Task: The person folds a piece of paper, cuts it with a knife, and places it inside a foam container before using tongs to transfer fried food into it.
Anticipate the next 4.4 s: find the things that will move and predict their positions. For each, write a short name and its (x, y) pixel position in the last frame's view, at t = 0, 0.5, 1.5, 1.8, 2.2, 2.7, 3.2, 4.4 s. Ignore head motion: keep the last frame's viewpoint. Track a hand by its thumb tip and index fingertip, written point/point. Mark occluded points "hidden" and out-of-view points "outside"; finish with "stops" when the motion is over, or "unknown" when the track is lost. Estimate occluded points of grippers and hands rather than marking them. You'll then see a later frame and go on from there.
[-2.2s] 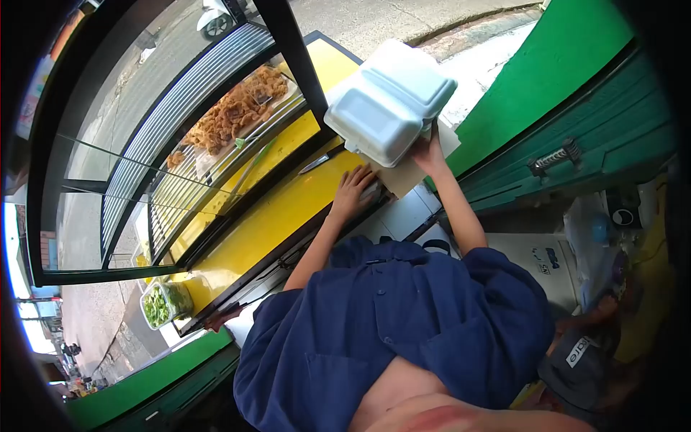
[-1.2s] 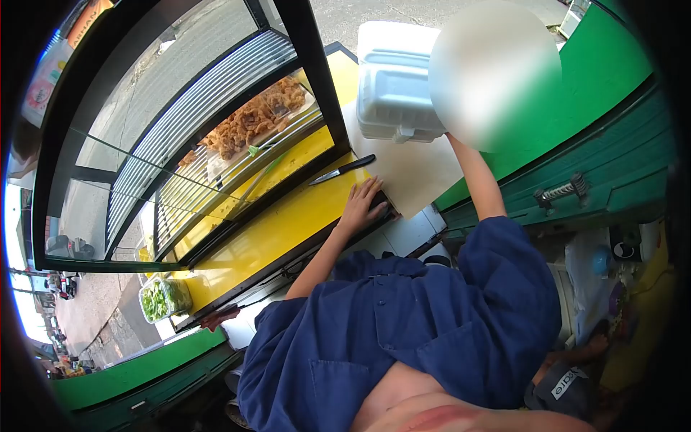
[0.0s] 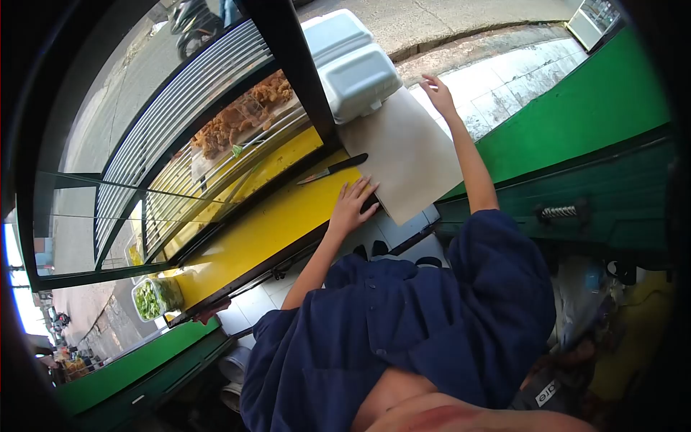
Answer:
brown wrapping paper sheet: (402, 153) (402, 153) (402, 153) (402, 153) (402, 153) (407, 163) (409, 157) (450, 168)
right hand: (419, 81)/(422, 76) (424, 132)/(435, 117) (425, 134)/(435, 123) (429, 132)/(440, 121) (412, 155)/(419, 133) (404, 224)/(396, 215) (405, 197)/(404, 193) (501, 199)/(501, 209)

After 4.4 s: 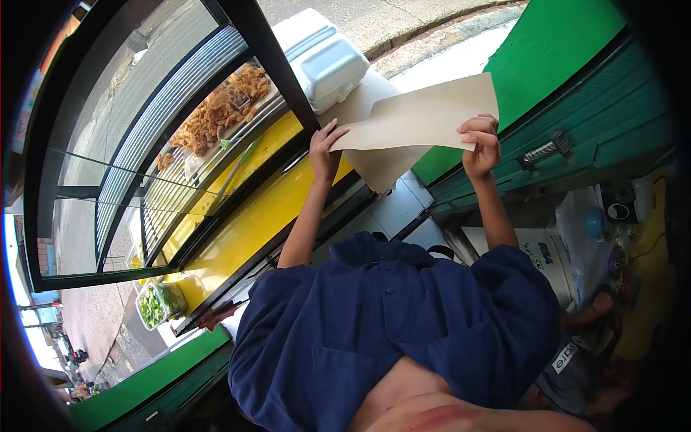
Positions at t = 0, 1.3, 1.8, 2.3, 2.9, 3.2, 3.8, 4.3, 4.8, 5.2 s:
brown wrapping paper sheet: (416, 119) (303, 235) (256, 262) (238, 271) (238, 263) (239, 258) (239, 259) (249, 257) (248, 261) (255, 256)
left hand: (347, 142)/(344, 129) (280, 239)/(278, 234) (220, 264)/(228, 273) (203, 276)/(212, 285) (198, 283)/(204, 286) (200, 281)/(203, 278) (196, 280)/(207, 290) (221, 285)/(219, 281) (215, 275)/(213, 272) (223, 274)/(232, 276)
right hand: (466, 129)/(467, 136) (285, 223)/(279, 222) (232, 248)/(233, 247) (228, 258)/(229, 254) (253, 215)/(254, 210) (255, 206)/(250, 199) (255, 202)/(250, 196) (245, 210)/(240, 209) (251, 215)/(252, 209) (252, 195)/(254, 200)

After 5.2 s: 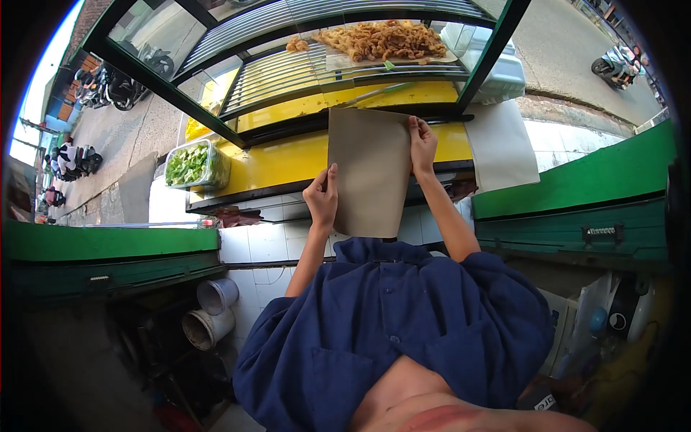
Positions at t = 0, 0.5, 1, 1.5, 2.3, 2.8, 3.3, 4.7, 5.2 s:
brown wrapping paper sheet: (369, 172) (366, 170) (365, 170) (362, 183) (359, 165) (331, 150) (357, 185) (358, 150) (358, 152)
left hand: (333, 167)/(336, 175) (332, 169)/(340, 174) (338, 128)/(323, 115) (362, 111)/(361, 111) (343, 106)/(339, 104) (271, 104)/(269, 105) (352, 127)/(351, 122) (392, 197)/(385, 166) (390, 193)/(384, 164)
right hand: (412, 118)/(404, 124) (410, 110)/(401, 121) (397, 113)/(394, 117) (378, 128)/(374, 125) (382, 140)/(379, 138) (404, 157)/(403, 159) (363, 137)/(360, 132) (384, 146)/(384, 139) (450, 126)/(451, 115)

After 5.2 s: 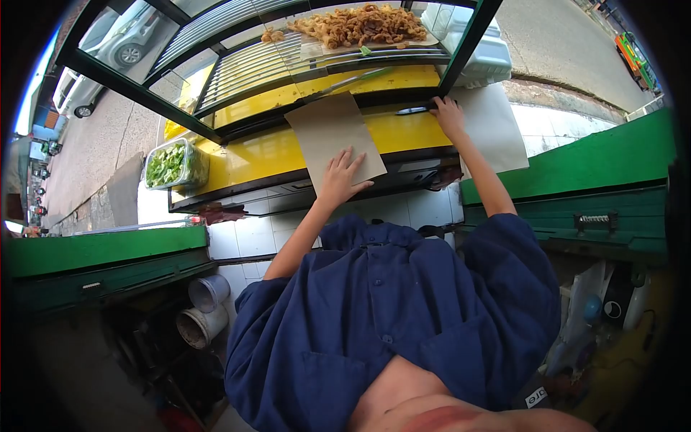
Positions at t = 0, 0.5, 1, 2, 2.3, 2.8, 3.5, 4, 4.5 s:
black-handled knife: (423, 108) (408, 122) (410, 181) (405, 164) (410, 168) (414, 167) (412, 170) (400, 175) (382, 166)
left hand: (370, 183)/(363, 153) (370, 178)/(362, 152) (371, 174)/(363, 153) (368, 148)/(357, 125) (370, 153)/(356, 129) (369, 186)/(362, 143) (360, 180)/(366, 149) (361, 163)/(361, 158) (353, 139)/(345, 118)
right hand: (432, 111)/(434, 100) (410, 128)/(414, 122) (419, 190)/(412, 178) (408, 173)/(408, 166) (416, 179)/(415, 170) (420, 177)/(420, 169) (419, 180)/(417, 172) (408, 184)/(404, 175) (383, 172)/(383, 164)

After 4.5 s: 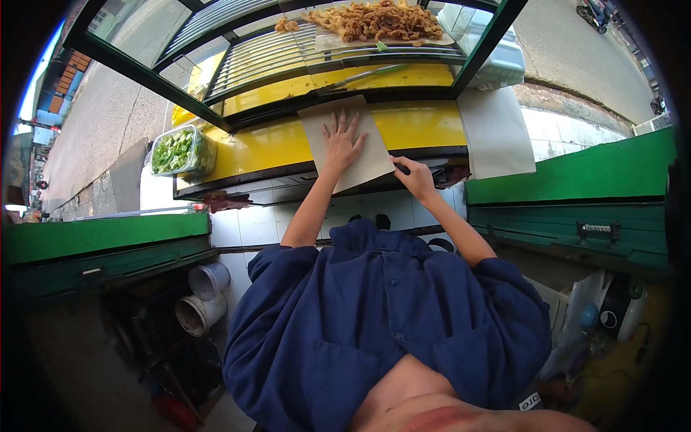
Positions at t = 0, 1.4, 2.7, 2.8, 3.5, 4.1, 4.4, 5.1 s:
brown wrapping paper sheet: (347, 144) (346, 158) (347, 156) (347, 155) (347, 155) (350, 156) (341, 130) (356, 143)
black-handled knife: (395, 163) (387, 160) (381, 120) (381, 114) (395, 108) (407, 113) stops
left hand: (365, 133)/(357, 112) (367, 145)/(359, 121) (370, 149)/(358, 120) (370, 149)/(358, 120) (370, 148)/(356, 120) (354, 140)/(318, 115) (308, 116)/(288, 92) (326, 182)/(334, 170)
right hand: (394, 168)/(394, 160) (393, 166)/(393, 159) (393, 133)/(395, 129) (395, 128)/(396, 123) (402, 120)/(401, 111) (366, 131)/(364, 122) (376, 107)/(379, 84) (397, 169)/(389, 159)

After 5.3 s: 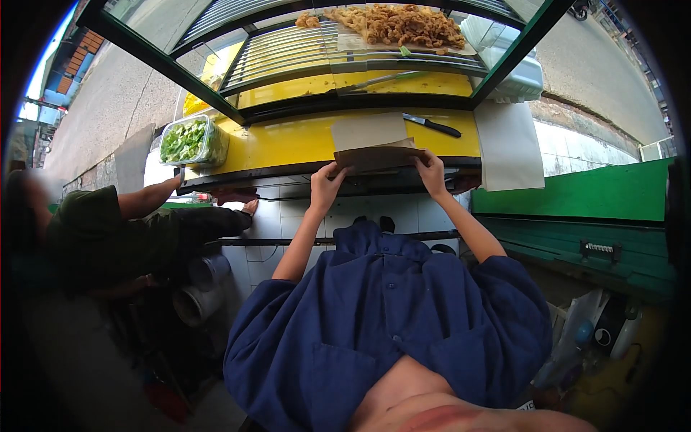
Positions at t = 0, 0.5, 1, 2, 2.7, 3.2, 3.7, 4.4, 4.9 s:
brown wrapping paper sheet: (374, 143) (378, 135) (374, 135) (381, 133) (385, 143) (384, 150) (370, 127) (374, 141) (379, 144)
left hand: (347, 170)/(345, 164) (355, 146)/(333, 137) (351, 138)/(337, 132) (344, 130)/(350, 133) (352, 139)/(355, 136) (351, 140)/(354, 139) (334, 135)/(345, 122) (352, 157)/(352, 159) (360, 150)/(344, 152)
right hand: (413, 157)/(412, 151) (406, 129)/(415, 123) (403, 123)/(411, 118) (429, 104)/(422, 104) (436, 115)/(429, 116) (436, 120)/(431, 121) (412, 130)/(409, 123) (408, 156)/(406, 148) (403, 140)/(414, 133)

